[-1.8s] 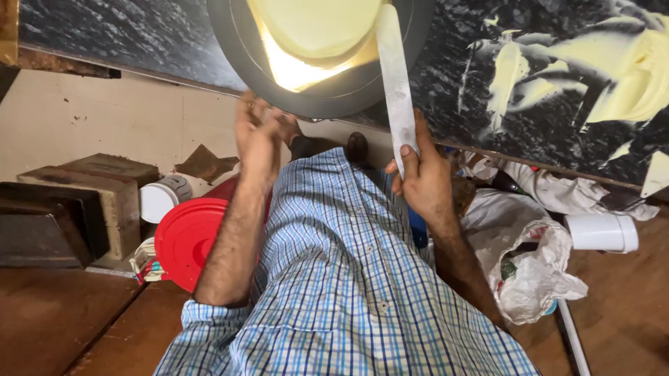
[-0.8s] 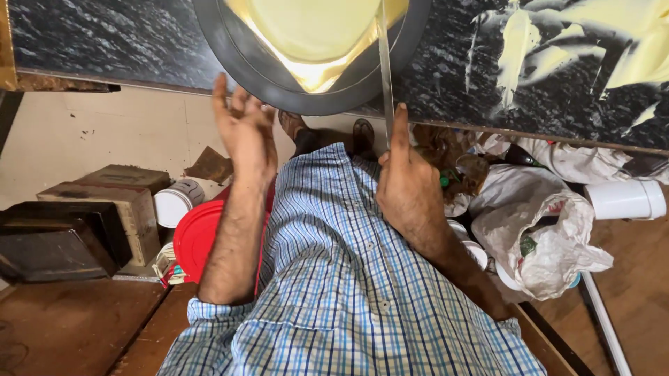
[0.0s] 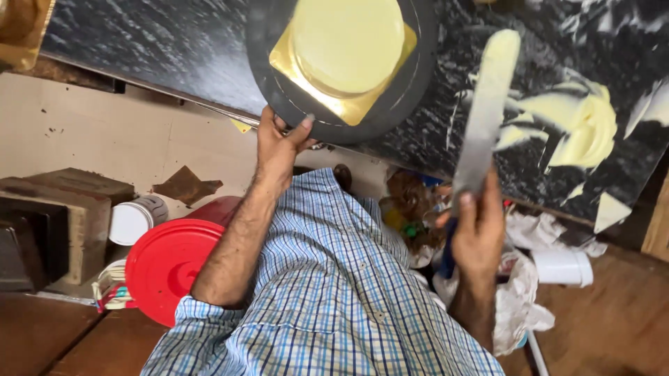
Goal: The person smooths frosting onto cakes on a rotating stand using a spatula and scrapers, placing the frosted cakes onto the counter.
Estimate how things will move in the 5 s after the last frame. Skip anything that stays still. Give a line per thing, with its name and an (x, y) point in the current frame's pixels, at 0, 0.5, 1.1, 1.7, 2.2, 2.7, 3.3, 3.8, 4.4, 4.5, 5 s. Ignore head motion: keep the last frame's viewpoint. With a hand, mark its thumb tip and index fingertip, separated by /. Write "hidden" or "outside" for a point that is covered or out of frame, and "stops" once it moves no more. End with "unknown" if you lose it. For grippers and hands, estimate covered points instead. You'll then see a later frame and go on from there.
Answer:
blue-handled icing spatula: (479, 146) (454, 67) (446, 116) (438, 150) (493, 178) (588, 199) (442, 170) (485, 182) (458, 197) (457, 195) (503, 115)
round dark cake turntable: (341, 63) (362, 102) (362, 102) (362, 102) (362, 102) (362, 102) (362, 102) (314, 67) (318, 89) (330, 92) (363, 88)
yellow frosted cake on gold board: (346, 46) (344, 64) (205, 90) (196, 55) stops
yellow frosted cake on gold board: (15, 21) (15, 21) (15, 21) (12, 53) (143, 47) (312, 40) (312, 47) (316, 61) (323, 84) (337, 85) (276, 86)
left hand: (307, 120)/(287, 101) (306, 116)/(290, 98) (207, 133)/(214, 121) (102, 98)/(106, 94) (88, 84)/(97, 66) (238, 92)/(236, 70) (251, 107)/(245, 97) (272, 123)/(234, 107) (214, 100)/(214, 97) (228, 110)/(234, 103) (340, 151)/(322, 133)
right hand: (465, 194)/(488, 158) (414, 121)/(451, 68) (415, 141)/(427, 104) (414, 140)/(437, 120) (475, 199)/(492, 180) (582, 221)/(591, 203) (448, 209)/(451, 185) (473, 224)/(477, 201) (459, 222)/(456, 208) (458, 228)/(457, 208) (539, 153)/(525, 130)

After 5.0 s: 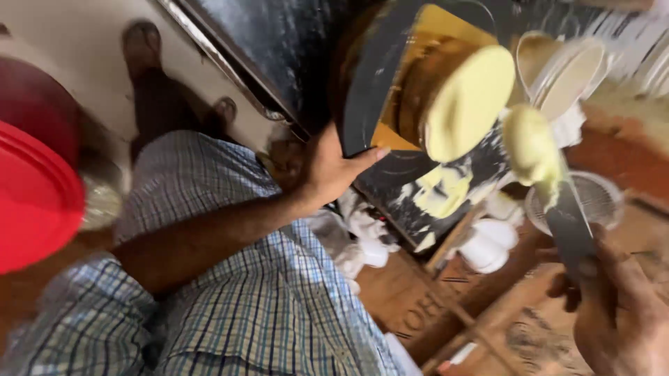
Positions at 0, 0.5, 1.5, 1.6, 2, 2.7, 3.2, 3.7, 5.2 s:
blue-handled icing spatula: (565, 214) (469, 160) (452, 235) (451, 238) (455, 220) (432, 232) (538, 222) (484, 162) (448, 237)
round dark cake turntable: (418, 84) (434, 105) (379, 119) (383, 134) (451, 143) (412, 154) (443, 140) (442, 123) (460, 136)
yellow frosted cake on gold board: (458, 99) (420, 113) (465, 148) (437, 146) (446, 109) (450, 161) (473, 162) (449, 124) (453, 103)
left hand: (382, 152)/(363, 116) (382, 131)/(370, 119) (383, 191)/(332, 155) (363, 178)/(313, 144) (374, 146)/(341, 93) (369, 156)/(337, 97) (399, 196)/(389, 187) (390, 167)/(383, 147) (363, 136)/(342, 92)
right hand: (586, 264)/(576, 235) (519, 197)/(475, 159) (470, 282)/(483, 261) (440, 259)/(450, 248) (433, 233)/(452, 223) (430, 249)/(432, 234) (591, 285)/(578, 244) (530, 183)/(512, 161) (436, 247)/(453, 245)

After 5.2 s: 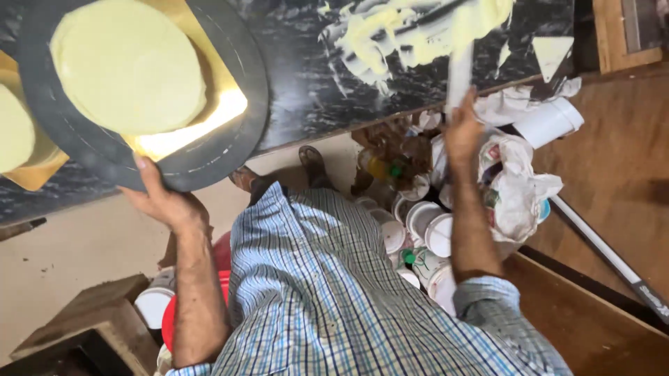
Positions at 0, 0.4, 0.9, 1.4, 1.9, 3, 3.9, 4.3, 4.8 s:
blue-handled icing spatula: (459, 84) (358, 121) (383, 103) (434, 69) (385, 127) (209, 75) (430, 80) (478, 7) (396, 109)
round dark cake turntable: (144, 89) (177, 95) (199, 93) (140, 126) (176, 144) (205, 87) (225, 112) (139, 96) (149, 115)
yellow frosted cake on gold board: (134, 71) (177, 81) (196, 81) (126, 115) (184, 124) (223, 91) (243, 89) (127, 97) (135, 107)
left hand: (143, 163)/(127, 150) (164, 166)/(146, 156) (146, 163)/(142, 153) (190, 172)/(157, 169) (186, 172)/(138, 179) (243, 158)/(223, 146) (199, 151)/(164, 154) (124, 170)/(112, 178) (128, 165)/(113, 167)
right hand: (459, 107)/(474, 83) (368, 138)/(366, 115) (378, 140)/(384, 111) (443, 95)/(439, 73) (407, 155)/(396, 140) (210, 64)/(207, 65) (443, 118)/(435, 89) (472, 35)/(479, 10) (395, 123)/(399, 103)

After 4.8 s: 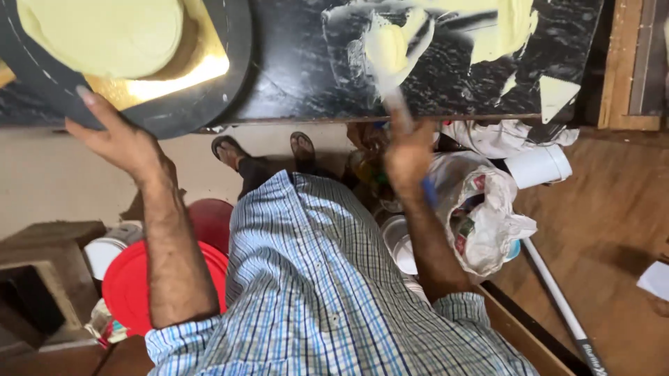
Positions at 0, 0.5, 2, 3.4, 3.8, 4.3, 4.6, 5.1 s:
blue-handled icing spatula: (400, 113) (401, 114) (281, 67) (501, 57) (419, 134) (456, 116) (410, 181) (376, 136)
round dark cake turntable: (125, 47) (156, 81) (253, 62) (171, 58) (187, 84) (203, 112) (253, 113) (250, 129)
yellow frosted cake on gold board: (110, 33) (154, 67) (272, 72) (153, 61) (167, 74) (176, 102) (253, 106) (268, 132)
left hand: (85, 98)/(71, 97) (102, 124)/(75, 130) (272, 149)/(263, 132) (156, 141)/(136, 119) (161, 144)/(147, 121) (161, 156)/(144, 134) (184, 135)/(146, 124) (247, 178)/(244, 168)
right hand: (396, 127)/(404, 107) (410, 141)/(410, 121) (307, 82)/(279, 72) (496, 79)/(500, 66) (409, 135)/(423, 133) (467, 124)/(469, 105) (415, 190)/(410, 172) (430, 184)/(405, 138)

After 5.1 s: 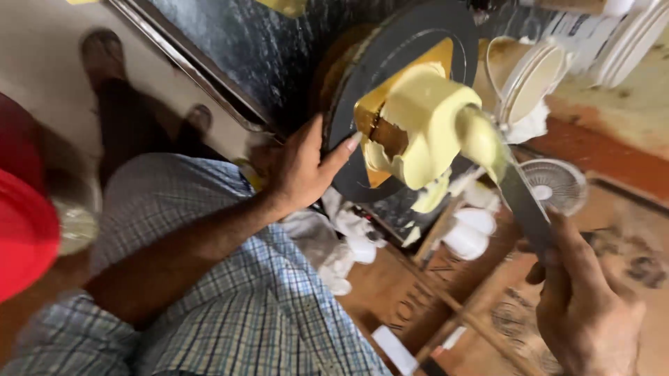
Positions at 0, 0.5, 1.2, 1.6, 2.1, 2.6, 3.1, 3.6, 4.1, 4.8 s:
blue-handled icing spatula: (520, 198) (460, 166) (500, 120) (466, 139) (473, 148) (535, 275) (400, 215) (402, 186) (406, 183) (420, 173)
round dark cake turntable: (402, 104) (399, 100) (413, 100) (420, 83) (412, 58) (508, 167) (478, 168) (495, 155) (558, 174) (521, 146)
yellow frosted cake on gold board: (423, 123) (419, 124) (422, 123) (434, 104) (439, 88) (539, 127) (439, 86) (515, 151) (575, 177) (522, 132)
left hand: (353, 141)/(344, 125) (372, 135)/(355, 127) (368, 162)/(353, 139) (380, 137)/(361, 119) (390, 73)/(374, 47) (366, 134)/(341, 92) outside (324, 167)/(308, 142) (335, 185)/(343, 132) (308, 138)/(299, 80)
right hand: (560, 260)/(557, 219) (512, 208)/(474, 175) (552, 167)/(516, 131) (527, 166)/(492, 131) (544, 195)/(501, 160) (536, 292)/(566, 257) (378, 247)/(400, 229) (396, 205)/(414, 173) (397, 208)/(417, 178) (393, 217)/(433, 186)

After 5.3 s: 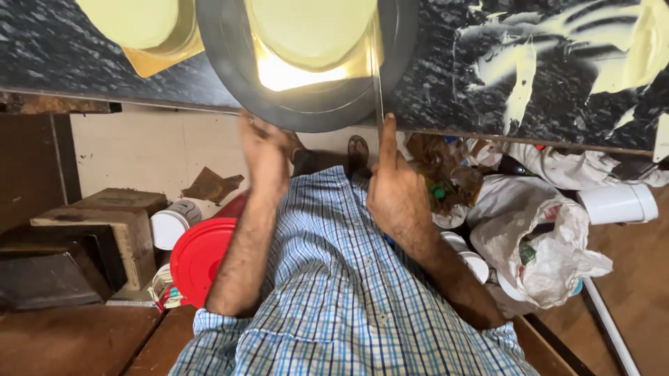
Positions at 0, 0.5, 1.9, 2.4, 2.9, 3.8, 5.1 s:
blue-handled icing spatula: (379, 110) (385, 129) (462, 71) hidden hidden (512, 123) outside
round dark cake turntable: (307, 44) (294, 45) (303, 131) stops
yellow frosted cake on gold board: (313, 29) (301, 35) (124, 189) (33, 77) stops
left hand: (282, 132)/(253, 98) (320, 150)/(306, 110) (178, 202)/(182, 187) (117, 102)/(106, 93) (49, 53)/(0, 73) outside (1, 115)/(10, 110)
right hand: (379, 170)/(399, 116) (392, 191)/(403, 139) (429, 135)/(440, 88) unknown

